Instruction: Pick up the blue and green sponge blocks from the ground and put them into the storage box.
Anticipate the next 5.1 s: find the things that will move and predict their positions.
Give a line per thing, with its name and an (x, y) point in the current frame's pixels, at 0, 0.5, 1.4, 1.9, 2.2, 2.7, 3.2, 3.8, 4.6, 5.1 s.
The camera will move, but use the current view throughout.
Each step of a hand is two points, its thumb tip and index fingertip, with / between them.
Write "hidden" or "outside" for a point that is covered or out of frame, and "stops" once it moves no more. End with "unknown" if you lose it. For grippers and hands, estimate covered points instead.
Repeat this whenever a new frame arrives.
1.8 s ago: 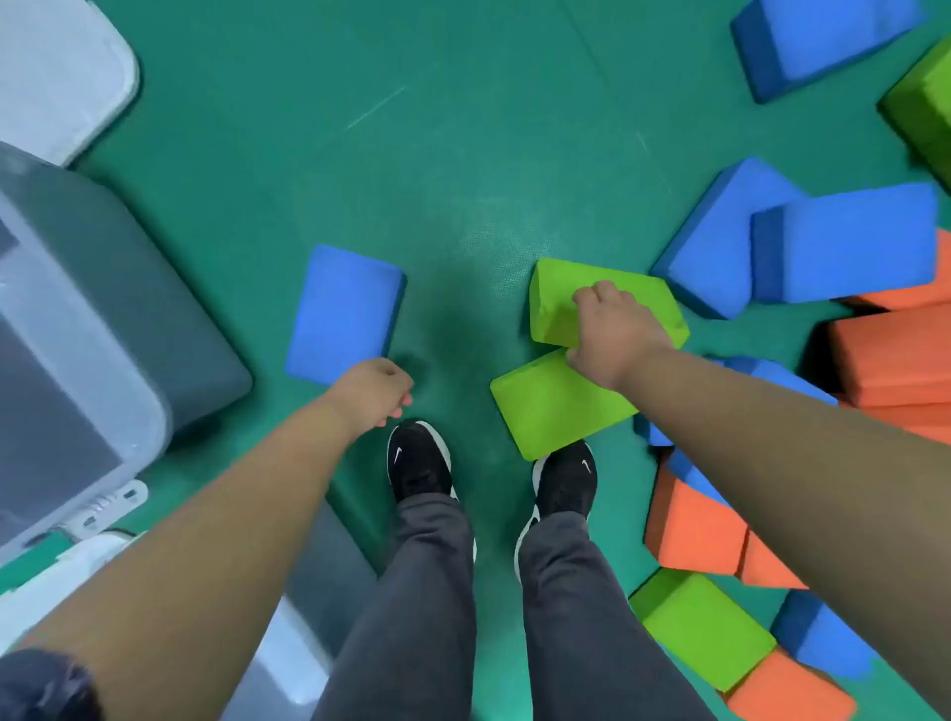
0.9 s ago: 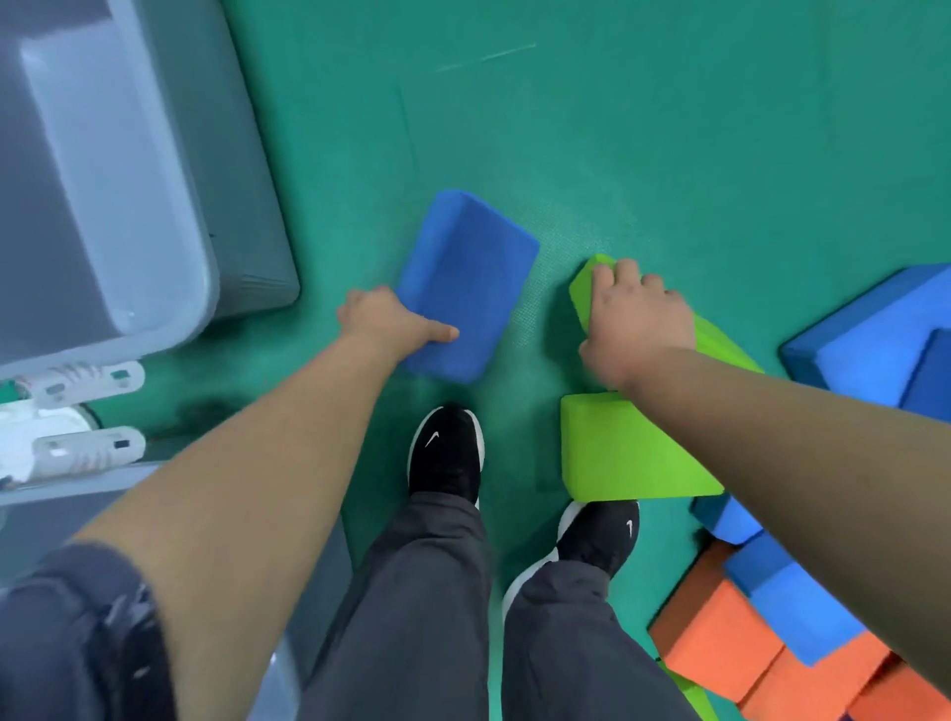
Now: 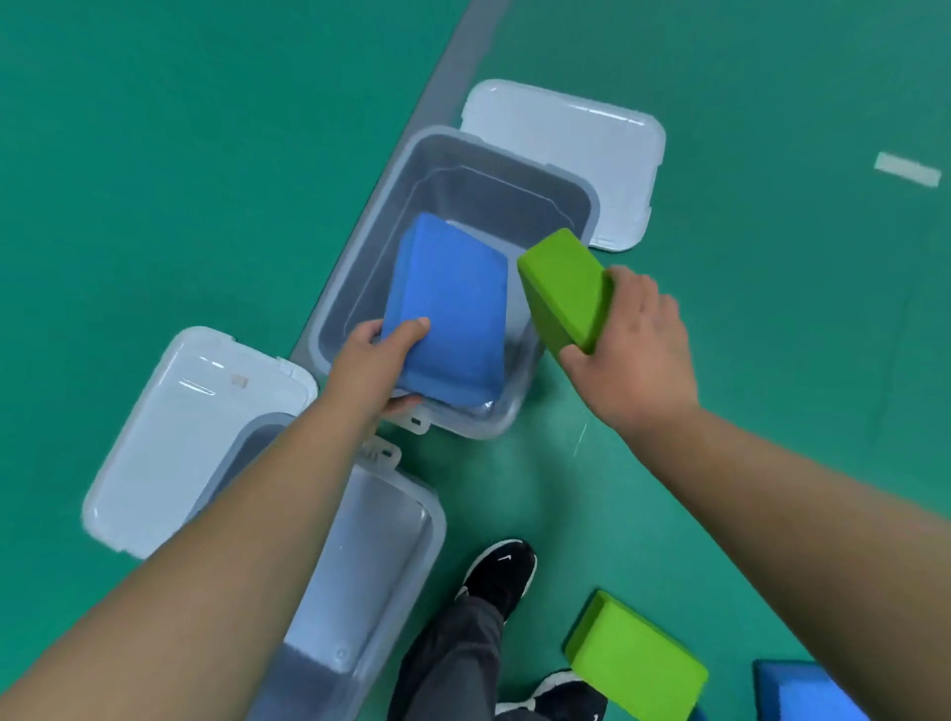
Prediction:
blue sponge block: (449, 312) (405, 321) stops
green sponge block: (568, 293) (483, 261) stops
green sponge block: (636, 657) (636, 657) (636, 657) (636, 657) (636, 666) (609, 643) (599, 574) (517, 379) (455, 328) (455, 328)
blue sponge block: outside outside outside outside outside outside (687, 678) (625, 431) (499, 312) (499, 312)
left hand: (427, 322)/(407, 326) (371, 372)/(355, 356) (611, 490)/(610, 492) (667, 635)/(656, 636) (668, 682)/(665, 631) (647, 691)/(641, 632) (645, 625)/(618, 575) (569, 410)/(521, 385) (450, 457)/(444, 456) (593, 539)/(589, 545)
right hand: (572, 351)/(612, 286) (508, 323)/(535, 242) (712, 563)/(739, 538) outside outside outside (707, 714)/(744, 699) (665, 453)/(722, 430) (547, 425)/(577, 415) (695, 568)/(696, 581)

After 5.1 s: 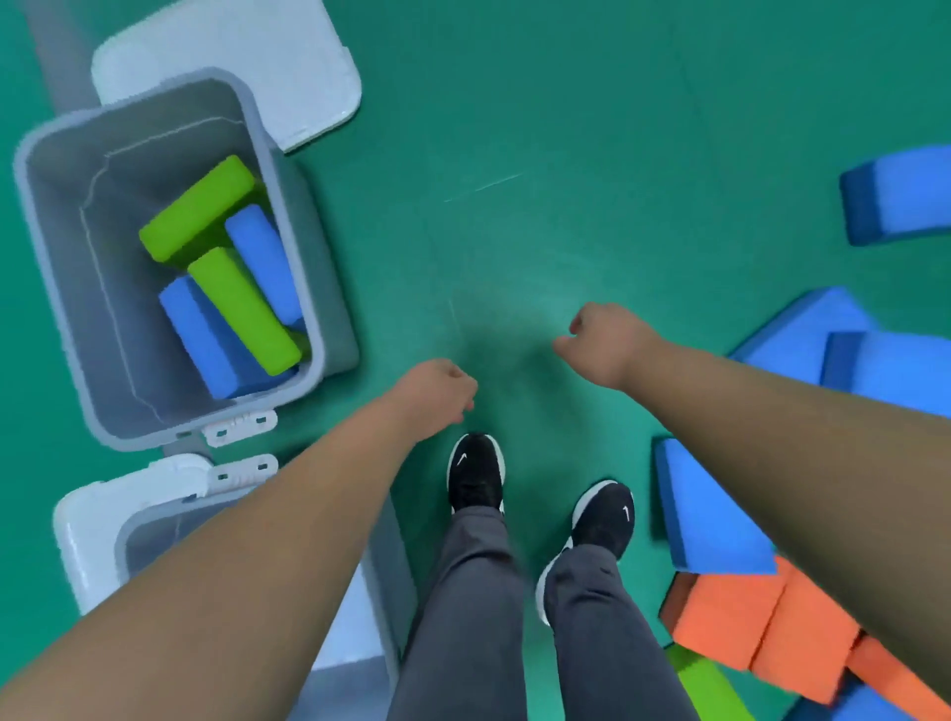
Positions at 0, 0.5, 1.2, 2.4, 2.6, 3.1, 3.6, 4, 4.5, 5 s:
blue sponge block: (713, 508) (713, 508) (713, 514) (780, 482) (760, 479) (692, 384) (496, 285) (285, 201) (229, 247) (229, 247)
blue sponge block: (799, 334) (799, 334) (799, 334) (783, 354) (749, 349) (578, 304) (385, 258) (182, 250) (181, 303) (181, 303)
left hand: (465, 385)/(470, 393) (689, 399)/(676, 412) (738, 438)/(726, 442) (821, 391)/(787, 374) (807, 390)/(762, 368) (617, 320)/(565, 307) (365, 254)/(334, 272) (63, 277)/(71, 305) (276, 359)/(288, 356) (528, 340)/(533, 348)
right hand: (565, 338)/(582, 349) (819, 472)/(841, 502) (762, 506)/(778, 517) (822, 473)/(846, 498) (798, 466)/(830, 487) (700, 370)/(745, 358) (446, 268)/(503, 244) (133, 134)/(236, 118) (341, 320)/(378, 302) (616, 330)/(617, 317)

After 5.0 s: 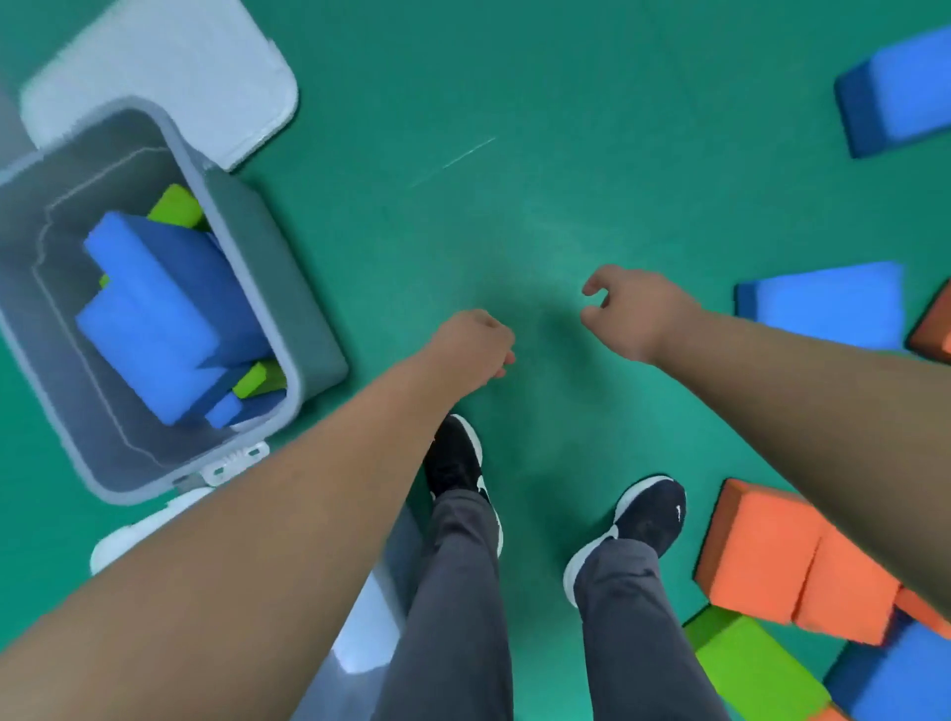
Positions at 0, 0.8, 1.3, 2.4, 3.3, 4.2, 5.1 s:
blue sponge block: (822, 306) (822, 306) (822, 306) outside outside (690, 73) (33, 212)
blue sponge block with a dark stripe: (897, 92) (897, 92) (897, 92) (897, 92) (914, 100) (562, 86) outside
left hand: (498, 334)/(505, 340) (905, 293)/(900, 305) (846, 142)/(828, 153) (927, 87)/(900, 57) (937, 108)/(892, 83) (584, 85)/(526, 111) (5, 424)/(40, 421)
right hand: (590, 307)/(591, 291) outside (926, 261)/(922, 262) outside outside (726, 34)/outside (13, 260)/outside

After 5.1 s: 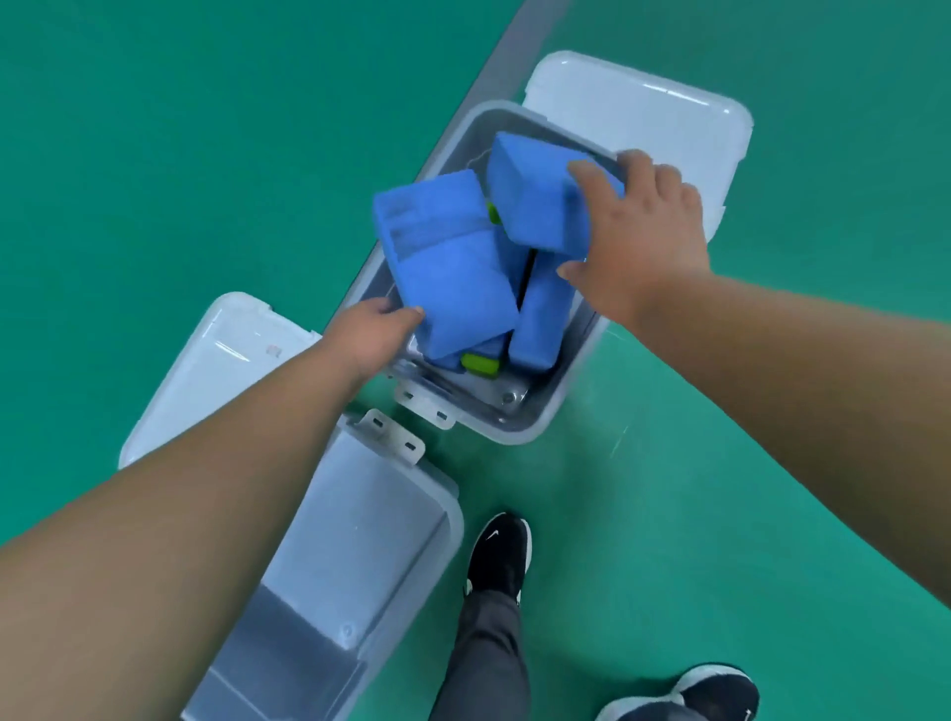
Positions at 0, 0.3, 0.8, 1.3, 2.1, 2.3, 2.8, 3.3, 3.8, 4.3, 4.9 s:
blue sponge block: (547, 193) (507, 195) stops
blue sponge block with a dark stripe: (444, 263) (431, 272) (383, 260) stops
left hand: (425, 308)/(419, 309) (425, 370)/(422, 375) (597, 423)/(597, 430) outside outside outside outside outside outside outside outside
right hand: (571, 267)/(584, 169) (567, 353)/(572, 310) (732, 443)/(753, 412) outside outside outside outside outside outside outside outside

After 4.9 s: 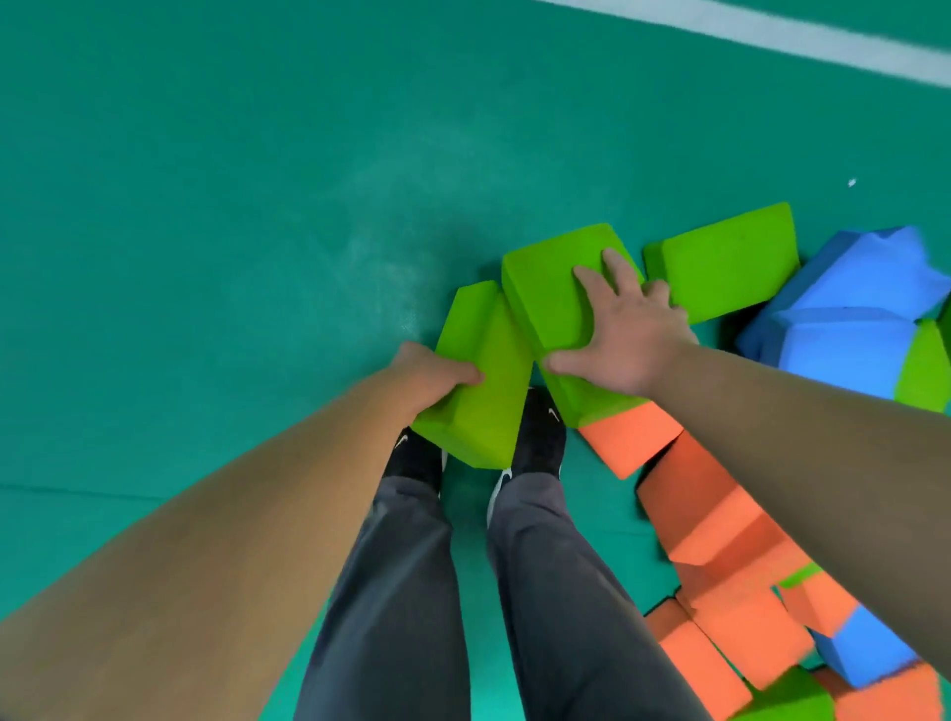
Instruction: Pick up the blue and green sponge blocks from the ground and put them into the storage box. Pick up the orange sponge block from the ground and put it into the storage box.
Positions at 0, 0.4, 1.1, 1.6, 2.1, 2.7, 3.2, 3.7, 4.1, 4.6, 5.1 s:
green sponge block: (580, 324) (338, 323) outside outside outside outside outside outside outside outside hidden
green sponge block: (478, 375) (193, 420) outside outside outside outside outside outside outside outside hidden
left hand: (495, 375)/(439, 368) (196, 429)/(149, 416) outside outside outside outside outside outside outside outside outside
right hand: (537, 363)/(575, 265) (259, 411)/(282, 251) outside outside outside outside outside outside outside outside outside

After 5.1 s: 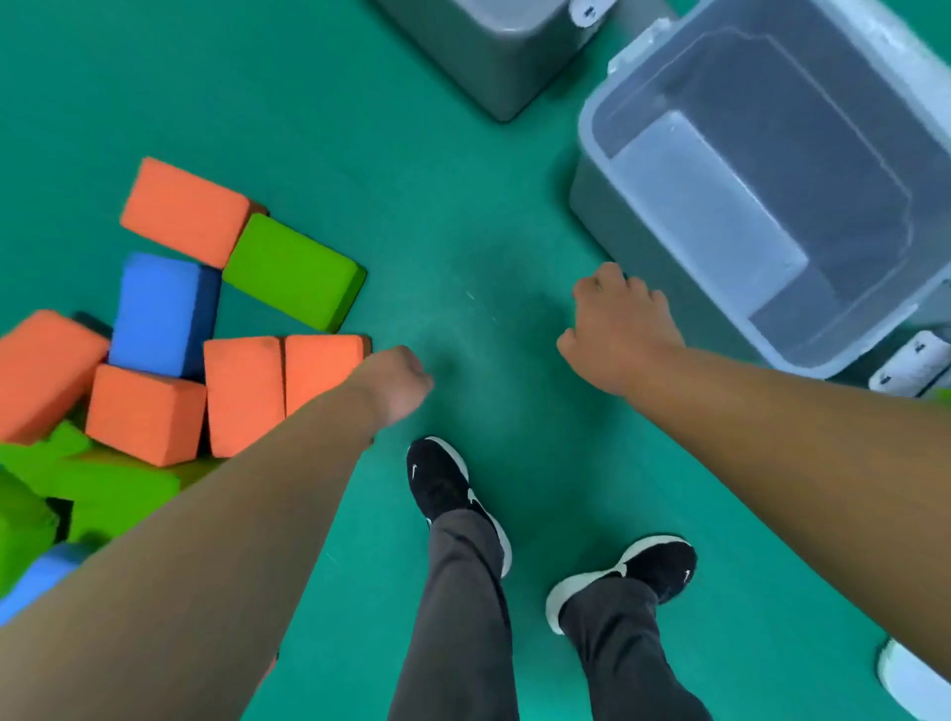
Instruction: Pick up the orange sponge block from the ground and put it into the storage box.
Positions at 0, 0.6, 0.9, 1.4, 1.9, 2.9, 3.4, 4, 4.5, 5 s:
orange sponge block: (244, 394) (244, 394) (244, 394) (246, 386) (244, 391) (367, 349) (473, 219) (707, 66) (730, 171) (730, 171)
orange sponge block: (324, 369) (324, 369) (324, 369) (315, 399) (350, 402) (470, 281) (600, 230) (824, 130) (772, 215) (772, 215)
left hand: (413, 380)/(409, 393) (242, 451)/(249, 462) (247, 447)/(243, 460) (267, 407)/(209, 411) (273, 406)/(211, 410) (377, 347)/(314, 343) (513, 192)/(439, 187) (794, 23)/outside (655, 226)/(646, 205) (604, 203)/(621, 206)
right hand: (575, 332)/(587, 310) (290, 346)/(310, 320) (319, 358)/(332, 335) (308, 358)/(296, 344) (332, 367)/(314, 355) (488, 307)/(511, 266) (622, 231)/(662, 215) (862, 121)/(883, 144) (723, 256)/(728, 263) (661, 203)/(659, 215)

